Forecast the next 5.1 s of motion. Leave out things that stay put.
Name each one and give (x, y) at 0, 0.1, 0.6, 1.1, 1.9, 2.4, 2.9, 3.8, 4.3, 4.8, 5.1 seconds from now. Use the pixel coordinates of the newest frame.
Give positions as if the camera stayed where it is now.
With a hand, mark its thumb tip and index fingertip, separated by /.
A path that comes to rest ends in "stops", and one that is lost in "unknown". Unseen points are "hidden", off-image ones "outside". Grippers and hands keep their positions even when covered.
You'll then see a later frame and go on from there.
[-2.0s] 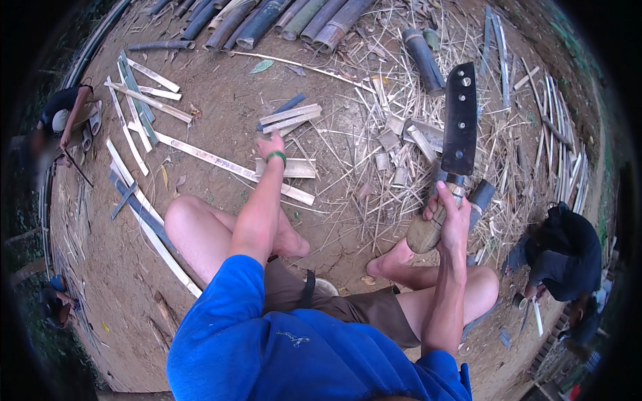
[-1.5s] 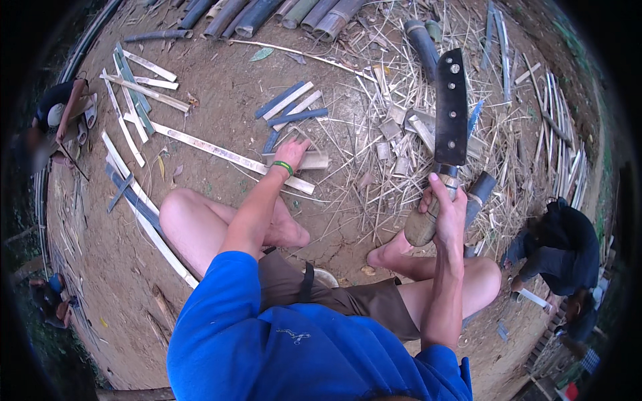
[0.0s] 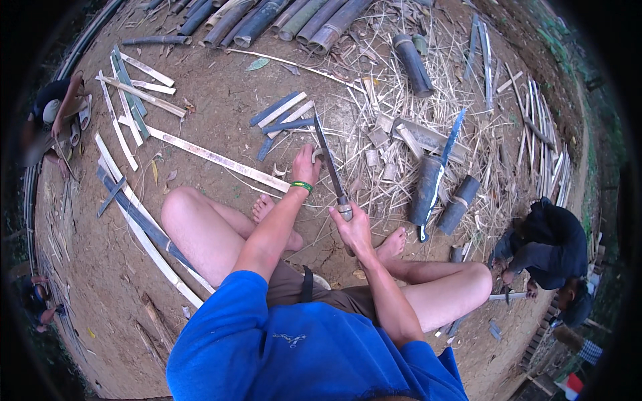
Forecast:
cleaver with wooden handle: (336, 180) (336, 180) (334, 184) (334, 160) (337, 175) (327, 167) (304, 172) (317, 169) (320, 169) (327, 173) (325, 174)
thick dark bamboo tube: (425, 190) (425, 190) (425, 190) (425, 190) (425, 190) (425, 190) (425, 190) (425, 179) (361, 140) (350, 149) (318, 84)
left hand: (317, 159)/(313, 151) (318, 160)/(314, 151) (357, 79)/(345, 18) (442, 227)/(482, 171) (332, 129)/(316, 104) (320, 200)/(333, 198) (319, 199)/(329, 206) (321, 201)/(337, 217) (323, 197)/(342, 213) (331, 201)/(347, 213) (331, 204)/(345, 217)
right hand: (332, 209)/(341, 212) (333, 208)/(342, 209) (333, 211)/(342, 212) (339, 207)/(345, 196) (334, 208)/(339, 205) (330, 189)/(336, 196) (317, 189)/(322, 197) (405, 195)/(437, 191) (363, 159)/(377, 128) (360, 171)/(364, 132) (346, 124)/(352, 66)

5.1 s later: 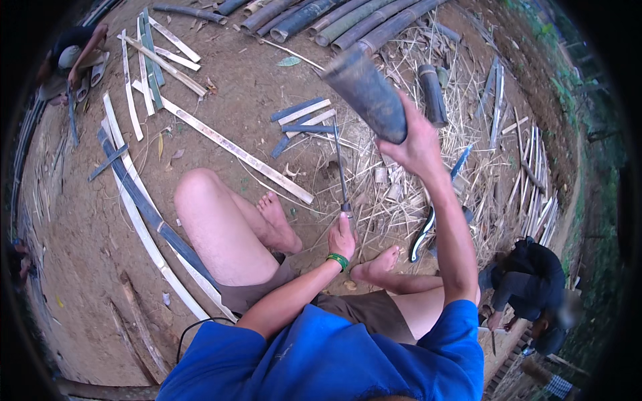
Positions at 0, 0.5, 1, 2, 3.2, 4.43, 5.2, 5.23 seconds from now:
cleaver with wooden handle: (342, 183) (337, 181) (337, 199) (353, 200) (347, 186) (342, 194) (332, 169) (339, 169)
thick dark bamboo tube: (369, 98) (340, 93) (413, 138) (430, 188) stops
short split bamboo piece: (334, 165) (334, 165) (334, 165) (291, 195) (332, 161) (328, 164) hidden hidden
left hand: (344, 213)/(352, 228) (340, 210)/(349, 224) (333, 217)/(347, 236) (299, 191)/(302, 186) (329, 162)/(327, 155) (324, 160)/(324, 161) (396, 214)/(414, 182) (403, 217)/(422, 185)
right hand: (382, 141)/(400, 90) (361, 148)/(373, 84) (401, 164)/(431, 130) (355, 213)/(358, 216) (341, 216)/(349, 215) (341, 220)/(351, 215) stops

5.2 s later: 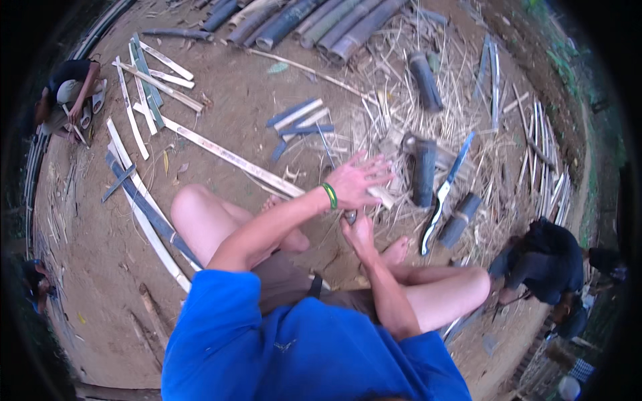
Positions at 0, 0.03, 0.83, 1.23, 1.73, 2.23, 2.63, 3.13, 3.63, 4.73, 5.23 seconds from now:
cleaver with wooden handle: (332, 166) (339, 166) (356, 184) (350, 184) (344, 184) (344, 178) (334, 159) (342, 165) (347, 190) (470, 166) (470, 161)
short split bamboo piece: hidden hidden hidden (333, 159) (328, 157) (322, 147) (325, 153) (329, 160) (332, 166) (357, 174) (352, 150)
left hand: (394, 204)/(408, 170) (400, 206)/(416, 171) (387, 139)/(394, 116) (333, 158)/(332, 157) (330, 155)/(329, 154) (326, 137)/(323, 135) (395, 183)/(408, 159) (380, 175)/(388, 156) (334, 165)/(331, 161) (356, 177)/(358, 171) (339, 160)/(346, 146)
right hand: (346, 218)/(354, 211) (347, 219)/(355, 212) (353, 216)/(359, 213) (349, 217)/(355, 214) (342, 214)/(349, 213) (345, 210)/(353, 207) (343, 212)/(351, 210) (346, 214)/(353, 212) (346, 219)/(352, 218) (457, 198)/(458, 199) (457, 198)/(458, 199)

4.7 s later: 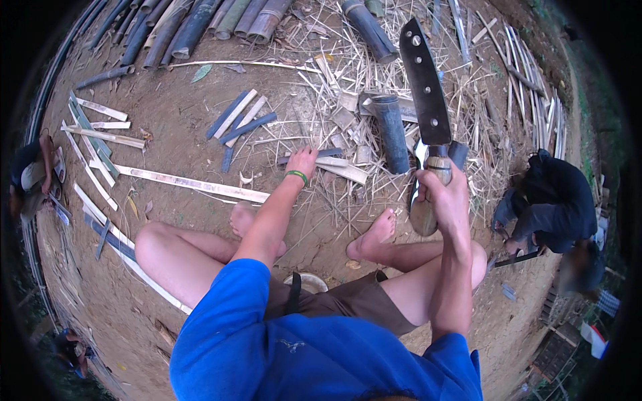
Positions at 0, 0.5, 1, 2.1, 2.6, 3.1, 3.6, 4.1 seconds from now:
cleaver with wooden handle: (431, 125) (429, 120) (439, 127) (296, 174) (301, 170) (293, 177) stops
short split bamboo piece: (313, 156) (298, 133) hidden hidden hidden hidden hidden hidden
pale split bamboo piece: (345, 171) (345, 171) (337, 167) (264, 157) (249, 147) (262, 159) stops
left hand: (313, 160)/(314, 152) (288, 148)/(291, 131) (344, 170)/(350, 161) (273, 151)/(268, 147) (263, 147)/(255, 142) (275, 156)/(270, 152) stops
right hand: (421, 171)/(424, 172) (420, 173)/(423, 173) (424, 172)/(427, 173) (298, 204)/(312, 206) (300, 205)/(312, 208) (297, 211)/(308, 206) stops

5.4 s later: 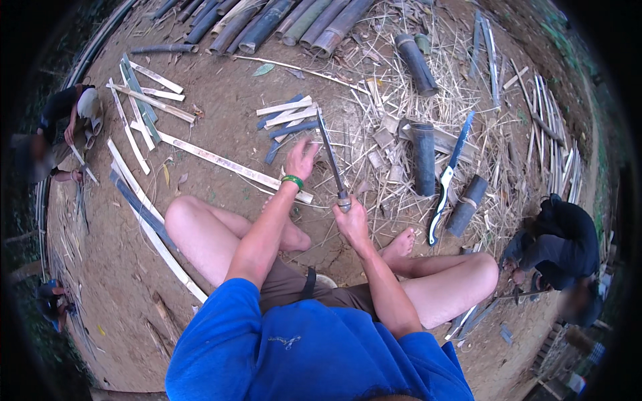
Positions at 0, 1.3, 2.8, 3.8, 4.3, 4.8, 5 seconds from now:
thick dark bamboo tube: (423, 159) (423, 159) (428, 156) (335, 135) (397, 170) stops
left hand: (317, 141)/(312, 134) (403, 163)/(422, 138) (354, 223)/(348, 217) (342, 219)/(337, 216) (341, 212)/(338, 213) (325, 200)/(311, 186) (325, 169)/(306, 152)
right hand: (336, 205)/(343, 202) (345, 206)/(350, 202) (412, 172)/(445, 159) (356, 170)/(356, 124) (331, 188)/(350, 195) (324, 195)/(329, 203) (321, 199)/(334, 204)

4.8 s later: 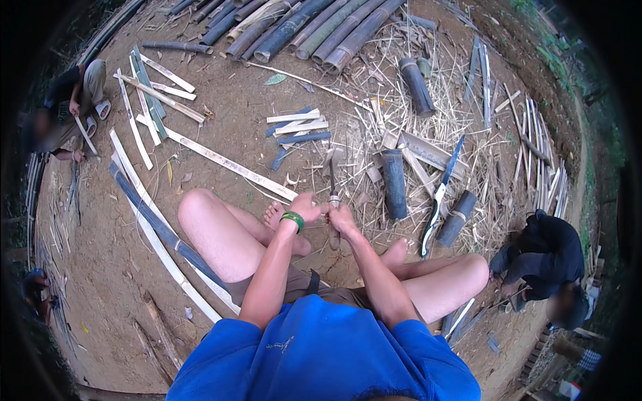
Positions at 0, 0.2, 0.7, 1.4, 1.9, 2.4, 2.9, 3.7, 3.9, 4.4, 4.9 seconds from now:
cleaver with wooden handle: (333, 186) (328, 183) (334, 185) (445, 147) (448, 144) (446, 144) (446, 139) (453, 144) (448, 143) (443, 139) (442, 138)
pale split bamboo piece: hidden (319, 162) (302, 165) (343, 152) hidden hidden hidden hidden hidden hidden hidden
bunch of short bamboo slats: (298, 127) (298, 127) (298, 127) (298, 127) (298, 127) (299, 121) (299, 125) (273, 108) (268, 117) (295, 144) (234, 100)
left hand: (328, 206)/(313, 193) (329, 177)/(311, 161) (298, 158)/(293, 159) (342, 158)/(334, 149) (322, 141)/(319, 129) (311, 142)/(304, 105) (306, 135)/(299, 118) (289, 114)/(276, 112) (282, 121)/(267, 119) (297, 149)/(291, 138) (246, 102)/(238, 96)
right hand: (325, 203)/(328, 211) (323, 206)/(334, 212) (332, 202)/(339, 209) (439, 173)/(439, 183) (450, 182)/(447, 186) (449, 183)/(448, 187) (446, 177)/(444, 181) (453, 179)/(447, 182) (450, 176)/(443, 181) (446, 170)/(440, 177) (445, 167)/(438, 173)

